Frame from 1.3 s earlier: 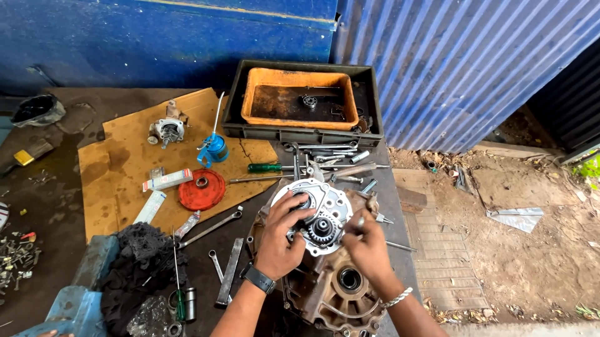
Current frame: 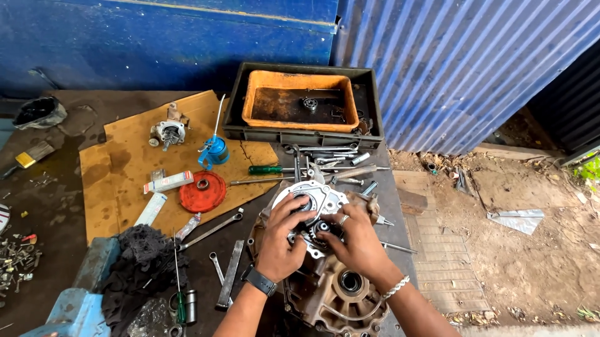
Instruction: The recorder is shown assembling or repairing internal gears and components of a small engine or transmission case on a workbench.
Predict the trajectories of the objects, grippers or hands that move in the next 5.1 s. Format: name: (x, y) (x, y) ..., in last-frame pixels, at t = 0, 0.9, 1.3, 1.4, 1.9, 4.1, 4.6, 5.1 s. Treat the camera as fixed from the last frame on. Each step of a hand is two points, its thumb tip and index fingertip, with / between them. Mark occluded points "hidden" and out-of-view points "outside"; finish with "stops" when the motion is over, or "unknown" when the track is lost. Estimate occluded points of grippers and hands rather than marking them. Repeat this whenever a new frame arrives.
right hand: (321, 237)/(327, 218) (316, 233)/(334, 224) (316, 228)/(338, 229) (317, 230)/(339, 226) (318, 224)/(341, 235) unknown

